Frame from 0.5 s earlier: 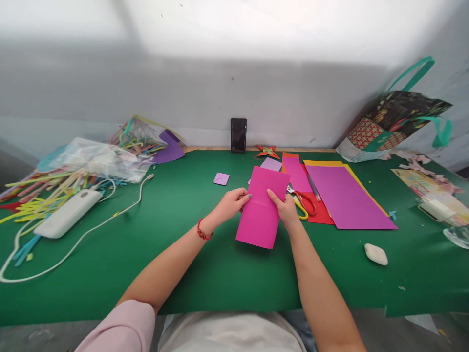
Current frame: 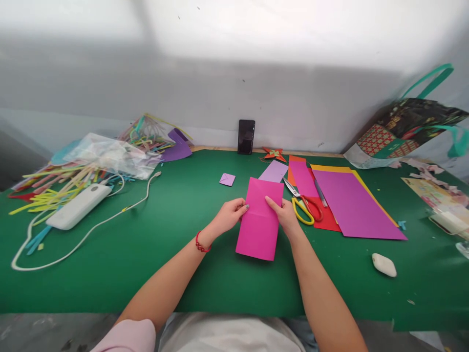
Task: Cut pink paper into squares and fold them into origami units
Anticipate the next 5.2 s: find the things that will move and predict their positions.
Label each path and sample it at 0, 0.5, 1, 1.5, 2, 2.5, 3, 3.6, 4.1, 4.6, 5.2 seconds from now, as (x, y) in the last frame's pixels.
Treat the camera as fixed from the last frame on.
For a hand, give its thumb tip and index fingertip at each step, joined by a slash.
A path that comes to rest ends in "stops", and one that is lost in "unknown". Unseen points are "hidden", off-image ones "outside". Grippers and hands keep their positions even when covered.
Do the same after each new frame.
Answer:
folded bright pink paper sheet: (260, 218) (258, 224) (256, 229) (256, 240) (255, 240) (254, 237) stops
left hand: (250, 207)/(244, 213) (246, 201)/(245, 206) (243, 199)/(240, 206) (248, 206)/(241, 213) (249, 206)/(244, 213) (246, 203)/(240, 210) stops
right hand: (266, 198)/(263, 200) (261, 203)/(259, 204) (257, 204)/(256, 206) (264, 199)/(260, 199) (263, 200)/(262, 201) (257, 209)/(256, 208) (257, 208)/(259, 213) (258, 208)/(260, 212) (258, 208)/(258, 209) stops

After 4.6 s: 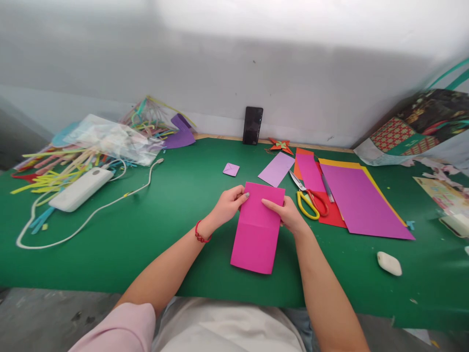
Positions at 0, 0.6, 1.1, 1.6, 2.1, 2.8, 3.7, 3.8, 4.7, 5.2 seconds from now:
left hand: (249, 194)/(242, 202) (250, 194)/(241, 202) (248, 193)/(242, 202) (249, 195)/(245, 202) (248, 196)/(244, 203) (247, 195)/(244, 202) (245, 191)/(244, 197) (245, 191)/(244, 196) (248, 191)/(243, 197) (243, 183)/(243, 195)
right hand: (262, 200)/(260, 199) (262, 201)/(260, 200) (274, 191)/(268, 196) (278, 194)/(271, 201) (274, 196)/(271, 201) (276, 192)/(267, 197) (270, 197)/(271, 210) (268, 196)/(270, 208) (268, 200)/(265, 207) (267, 201)/(269, 212)

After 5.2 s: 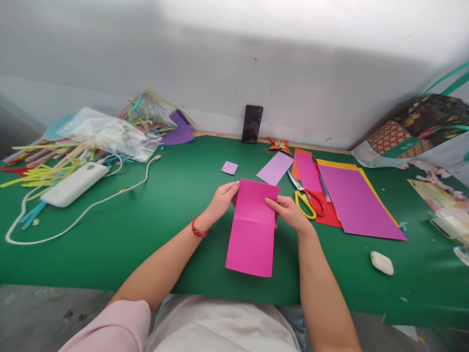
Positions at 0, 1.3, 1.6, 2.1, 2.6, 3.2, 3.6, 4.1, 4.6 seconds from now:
folded bright pink paper sheet: (254, 226) (253, 226) (253, 226) (253, 227) (252, 227) (250, 235) (251, 236) (249, 230) (244, 222)
left hand: (242, 182)/(241, 194) (245, 185)/(243, 195) (244, 186)/(242, 195) (244, 184)/(238, 196) (242, 185)/(235, 196) (246, 190)/(238, 200) (246, 190)/(238, 200) (242, 187)/(236, 197) (235, 182)/(230, 193)
right hand: (265, 200)/(267, 211) (264, 199)/(262, 206) (263, 200)/(261, 206) (264, 200)/(262, 206) (264, 201)/(261, 207) (273, 190)/(270, 210) (274, 190)/(269, 209) (269, 191)/(269, 210) (256, 197)/(261, 210)

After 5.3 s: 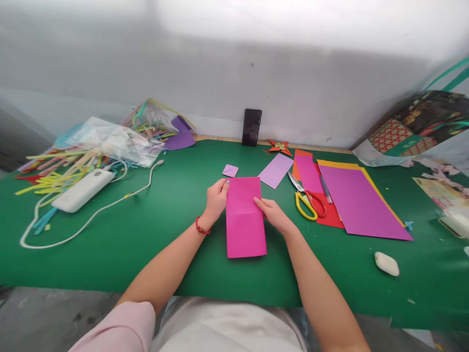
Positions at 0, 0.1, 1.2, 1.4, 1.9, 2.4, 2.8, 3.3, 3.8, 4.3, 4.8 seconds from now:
folded bright pink paper sheet: (245, 217) (247, 219) (246, 206) (254, 196) (246, 188) (243, 179) (272, 209) (258, 206) stops
left hand: (229, 181)/(226, 194) (229, 181)/(227, 193) (225, 175)/(229, 184) (242, 185)/(238, 197) (234, 180)/(229, 194) (230, 180)/(229, 194) (255, 211)/(265, 208) (238, 186)/(242, 184) (249, 196)/(244, 203) (253, 203)/(248, 206) (251, 200)/(245, 204)
right hand: (254, 198)/(257, 210) (254, 198)/(257, 211) (254, 200)/(249, 206) (262, 193)/(259, 200) (260, 193)/(261, 207) (270, 188)/(261, 198) (280, 184)/(269, 188) (272, 189)/(270, 195) (273, 188)/(271, 200) (281, 185)/(279, 198) (277, 186)/(278, 198)

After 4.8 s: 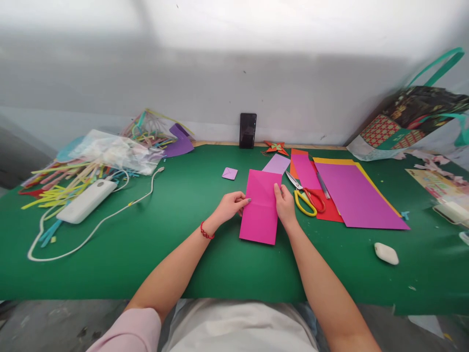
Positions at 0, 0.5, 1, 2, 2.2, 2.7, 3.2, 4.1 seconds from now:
folded bright pink paper sheet: (261, 206) (266, 201) (258, 188) (271, 181) (275, 179) (267, 181) (264, 182) (244, 163)
left hand: (252, 200)/(246, 205) (256, 207)/(253, 209) (229, 177)/(236, 186) (236, 193)/(250, 185) (236, 183)/(242, 183) (239, 183)/(240, 192) (253, 199)/(249, 208) (246, 187)/(248, 196)
right hand: (275, 185)/(277, 196) (283, 183)/(280, 189) (271, 186)/(272, 190) (265, 193)/(262, 192) (266, 192)/(262, 190) (262, 195)/(258, 195) (267, 191)/(263, 186) (265, 190)/(259, 196)

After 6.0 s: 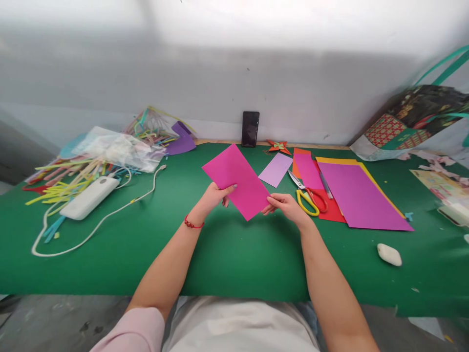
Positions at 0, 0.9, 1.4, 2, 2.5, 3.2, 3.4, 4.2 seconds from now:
folded bright pink paper sheet: (237, 182) (245, 196) (254, 210) (227, 227) (236, 213) (247, 214) (248, 209) (246, 197)
left hand: (240, 186)/(230, 194) (240, 196)/(244, 192) (232, 202)/(235, 203) (245, 199)/(249, 204) (247, 201)/(250, 204) (250, 208)/(251, 206) (251, 206)/(253, 201) (245, 200)/(249, 197)
right hand: (267, 198)/(270, 206) (277, 188)/(271, 191) (292, 188)/(281, 183) (268, 201)/(254, 199) (275, 192)/(263, 188) (282, 189)/(269, 184) (284, 188)/(272, 183) (280, 188)/(277, 176)

